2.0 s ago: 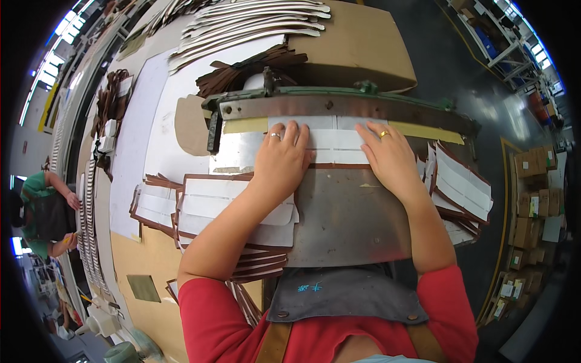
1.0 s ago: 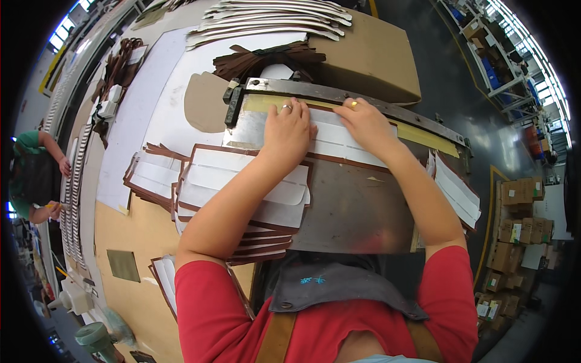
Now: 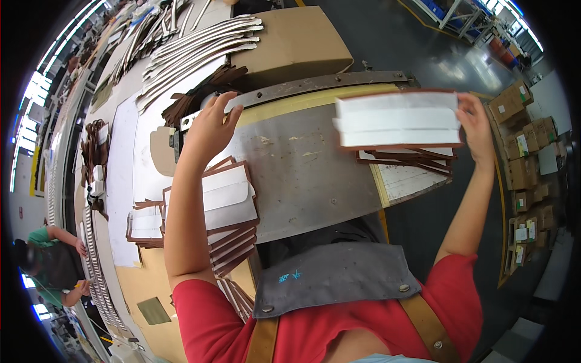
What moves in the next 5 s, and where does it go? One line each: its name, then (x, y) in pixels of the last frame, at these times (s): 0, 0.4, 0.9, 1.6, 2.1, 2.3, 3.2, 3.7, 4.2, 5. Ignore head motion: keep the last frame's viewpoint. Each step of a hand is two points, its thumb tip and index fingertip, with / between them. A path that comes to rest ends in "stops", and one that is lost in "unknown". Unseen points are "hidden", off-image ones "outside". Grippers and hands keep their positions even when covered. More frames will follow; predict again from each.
white panel with brown edges: (398, 120) (403, 132) stops
white panel with brown edges: (216, 198) (203, 200) (248, 144) (272, 131) (263, 129) (268, 126) (271, 133) stops
white panel with brown edges: hidden hidden (206, 205) (229, 199) (245, 213) stops
stack of white panels with brown edges: (227, 236) (227, 236) (213, 244) (216, 270) stops
left hand: (240, 107)/(235, 98) (237, 211)/(232, 210) (242, 251)/(240, 241) (272, 209)/(264, 190) (243, 149)/(236, 137) (239, 142)/(229, 125) (241, 142)/(235, 125) (239, 141)/(234, 129) (238, 138)/(225, 121) (237, 136)/(229, 121)
right hand: (457, 109)/(456, 94) (316, 133)/(314, 124) (286, 107)/(284, 103) (301, 79)/(300, 81) (301, 93)/(299, 94) (307, 90)/(307, 85) (307, 120)/(303, 109) (309, 122)/(304, 110) (244, 125)/(235, 118) (295, 108)/(277, 102)

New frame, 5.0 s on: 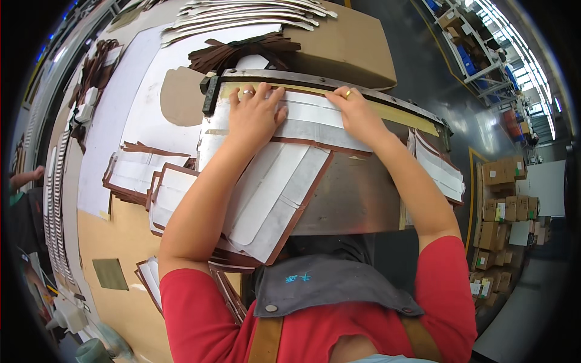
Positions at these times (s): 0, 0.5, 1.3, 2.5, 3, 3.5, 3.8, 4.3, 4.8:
white panel with brown edges: (313, 120) (316, 120) (328, 116) (293, 118) (299, 116) (314, 112) (316, 114) (314, 116) (311, 116)
left hand: (281, 108)/(279, 89) (281, 108)/(270, 84) (278, 90)/(266, 60) (310, 143)/(325, 130) (304, 140)/(324, 132) (292, 118)/(292, 97) (290, 119)/(291, 97) (292, 121)/(293, 101) (289, 111)/(277, 84)
right hand: (349, 106)/(334, 93) (381, 108)/(375, 101) (316, 70)/(316, 65) (366, 140)/(358, 121) (343, 118)/(341, 102) (349, 120)/(351, 104) (349, 121)/(348, 105) (345, 115)/(341, 99) (297, 98)/(288, 89)

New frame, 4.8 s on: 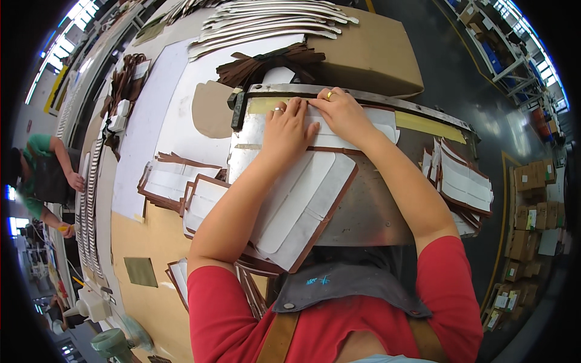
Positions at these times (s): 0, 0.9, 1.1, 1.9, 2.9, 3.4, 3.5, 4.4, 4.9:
white panel with brown edges: (338, 128) (340, 127) (360, 119) (368, 176) (366, 176) (361, 192) stops
left hand: (315, 124)/(303, 98) (310, 126)/(297, 106) (326, 180)/(326, 161) (387, 222)/(406, 215) (392, 234)/(411, 217) (385, 209)/(405, 195) (383, 208)/(404, 194) (380, 212)/(409, 211) (379, 214)/(409, 215)
right hand: (323, 110)/(314, 102) (390, 121)/(395, 122) (422, 123)/(424, 122) (415, 225)/(418, 219) (417, 206)/(419, 205) (409, 218)/(413, 205) (409, 219)/(410, 207) (411, 231)/(413, 218) (410, 238)/(415, 225)

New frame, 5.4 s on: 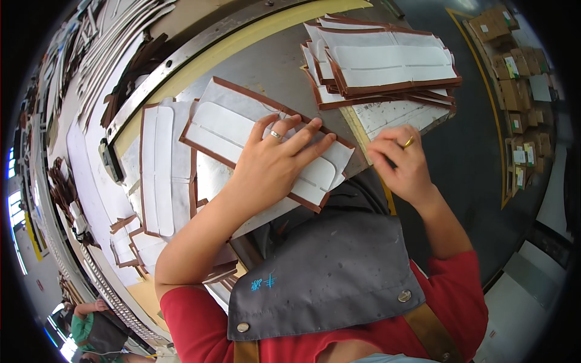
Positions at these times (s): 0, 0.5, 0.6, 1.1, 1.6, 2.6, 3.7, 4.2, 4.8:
white panel with brown edges: (266, 143) (263, 142) (285, 131) (391, 50) stops
white panel with brown edges: (167, 169) (167, 169) (167, 166) (186, 113) (196, 100) (203, 103) (209, 106) (178, 73) (203, 96)
left hand: (296, 158)/(328, 136) (282, 145)/(277, 137) (231, 121)/(215, 121) (221, 119)/(210, 94) (172, 127)/(155, 111) (176, 125)/(159, 108) (162, 115)/(144, 106) (132, 113)/(106, 105) (183, 121)/(169, 101)
right hand: (369, 154)/(368, 144) (328, 138)/(327, 128) (349, 115)/(349, 110) (385, 2)/outside (231, 67)/(223, 48) (243, 71)/(228, 57) (194, 80)/(199, 72) (190, 42)/(199, 44) (232, 75)/(224, 62)

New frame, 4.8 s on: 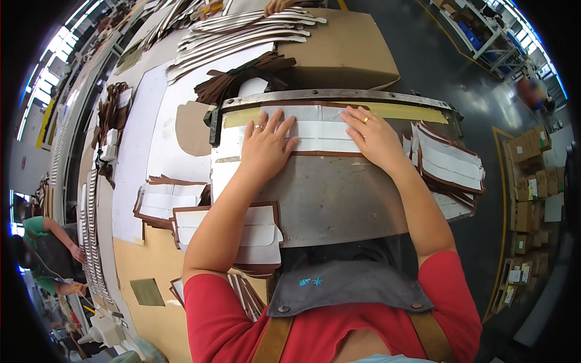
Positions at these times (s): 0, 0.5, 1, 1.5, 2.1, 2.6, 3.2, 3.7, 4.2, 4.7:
white panel with brown edges: (318, 130) (316, 125) (318, 130) (317, 127) (321, 126) (338, 113) (452, 157) stops
white panel with brown edges: (232, 234) (232, 234) (232, 234) (232, 234) (232, 234) (232, 234) (232, 234) (280, 189) (312, 132) (313, 128)
stack of white panels with brown edges: (250, 264) (250, 264) (250, 264) (250, 264) (250, 264) (250, 264) (250, 264) (275, 235) (277, 220) (277, 220)
left hand: (296, 138)/(291, 116) (295, 136)/(288, 112) (296, 139)/(289, 117) (296, 134)/(282, 112) (289, 126)/(276, 105) (292, 111)/(278, 104) (376, 50)/(357, 46) (315, 252)/(315, 234) (290, 143)/(282, 122) (287, 133)/(278, 111)
right hand: (350, 129)/(347, 116) (348, 121)/(341, 106) (349, 125)/(343, 114) (292, 112)/(283, 104) (357, 110)/(355, 105) (398, 105)/(400, 105) (399, 146)/(398, 133) (321, 134)/(322, 127) (362, 94)/(365, 94) (356, 126)/(354, 110)

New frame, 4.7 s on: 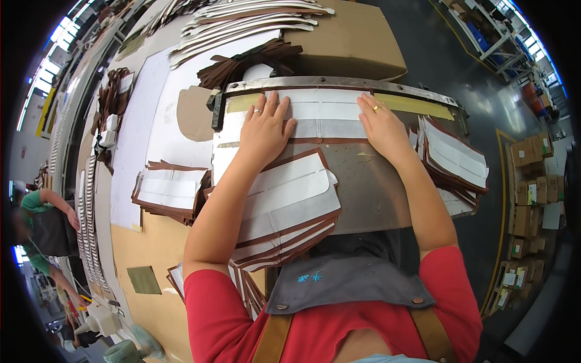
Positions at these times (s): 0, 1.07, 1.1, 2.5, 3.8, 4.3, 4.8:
white panel with brown edges: (319, 115) (313, 118) (309, 119) (321, 114) (316, 115) (319, 117) (435, 123)
stack of white panels with brown edges: (277, 209) (277, 209) (277, 209) (277, 209) (277, 209) (277, 209) (299, 202)
left hand: (291, 120)/(284, 98) (279, 108)/(265, 90) (279, 109)/(265, 91) (292, 123)/(287, 102) (293, 113)/(278, 94) (288, 114)/(271, 96) (327, 205)/(332, 172)
right hand: (362, 116)/(361, 100) (317, 100)/(310, 86) (308, 100)/(301, 87) (352, 117)/(348, 102) (302, 100)/(291, 92) (375, 104)/(385, 104) (486, 128)/(483, 122)

